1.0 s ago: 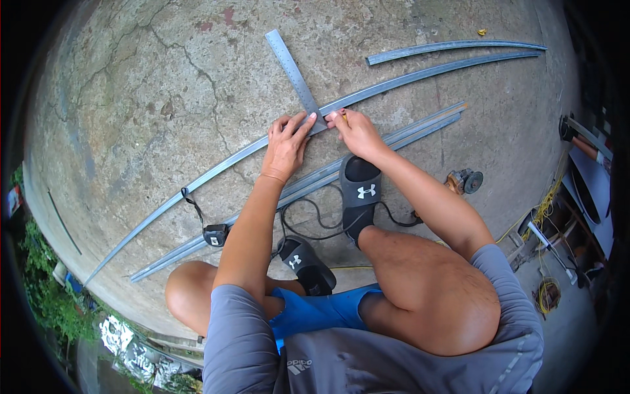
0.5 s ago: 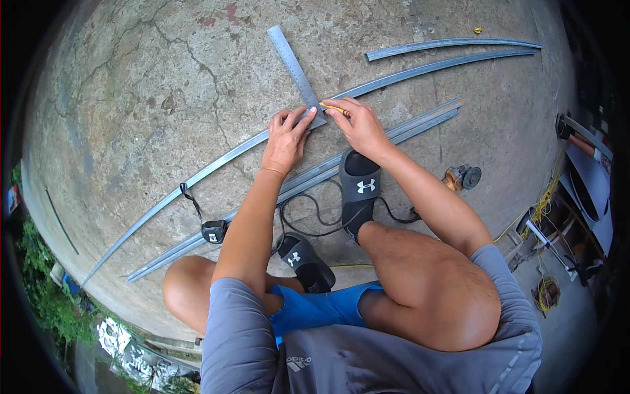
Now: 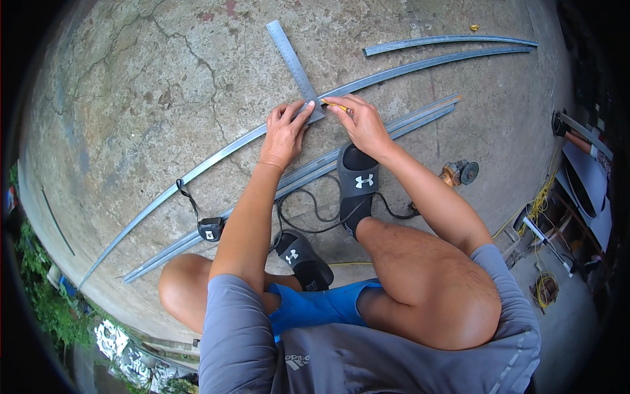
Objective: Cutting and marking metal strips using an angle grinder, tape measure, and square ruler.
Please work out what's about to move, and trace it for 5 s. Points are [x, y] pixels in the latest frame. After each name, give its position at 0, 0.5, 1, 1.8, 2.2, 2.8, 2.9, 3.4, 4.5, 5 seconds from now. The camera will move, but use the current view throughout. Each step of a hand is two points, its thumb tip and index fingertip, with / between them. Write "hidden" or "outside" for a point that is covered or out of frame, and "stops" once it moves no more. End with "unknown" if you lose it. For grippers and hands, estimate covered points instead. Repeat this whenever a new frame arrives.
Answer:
steel square ruler: [294, 68] [295, 68] [314, 75] [333, 64] [330, 65] [346, 62] [342, 62] [325, 76] [295, 72] [292, 71]
yellow pencil: [337, 106] [341, 114] [345, 112] [365, 110] [365, 110] [376, 112] [374, 113] [355, 119] [329, 113] [325, 112]
long galvanized metal strip: [332, 95] [332, 95] [332, 95] [310, 103] [308, 104] [323, 114] [321, 112] [315, 107] [328, 99] [328, 99]
left hand: [302, 128]/[314, 104] [303, 127]/[314, 104] [317, 133]/[314, 117] [279, 119]/[278, 110] [272, 117]/[274, 108] [289, 131]/[287, 121] [288, 130]/[286, 121] [297, 126]/[293, 103] [294, 131]/[313, 108] [293, 129]/[310, 107]
right hand: [333, 109]/[328, 101] [338, 115]/[333, 110] [332, 113]/[334, 112] [348, 112]/[349, 108] [346, 113]/[347, 109] [358, 114]/[356, 110] [357, 114]/[355, 111] [337, 121]/[335, 118] [315, 117]/[316, 113] [314, 116]/[312, 111]

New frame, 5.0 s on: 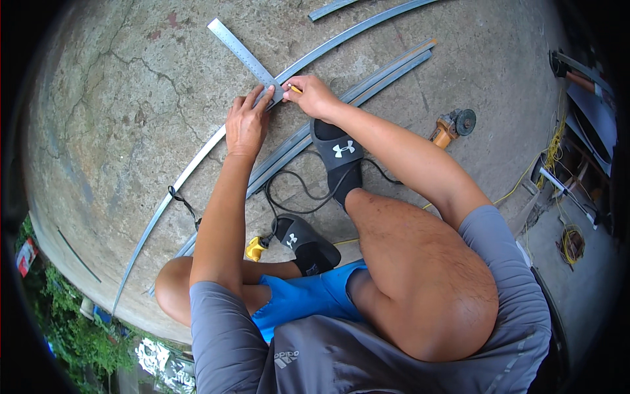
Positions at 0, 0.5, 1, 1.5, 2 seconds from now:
yellow pencil: [294, 89] [295, 88] [299, 86] [295, 68] [298, 80]
right hand: [283, 96]/[282, 91] [284, 94]/[281, 92] [287, 88]/[288, 92] [295, 72]/[291, 62] [304, 87]/[293, 75]

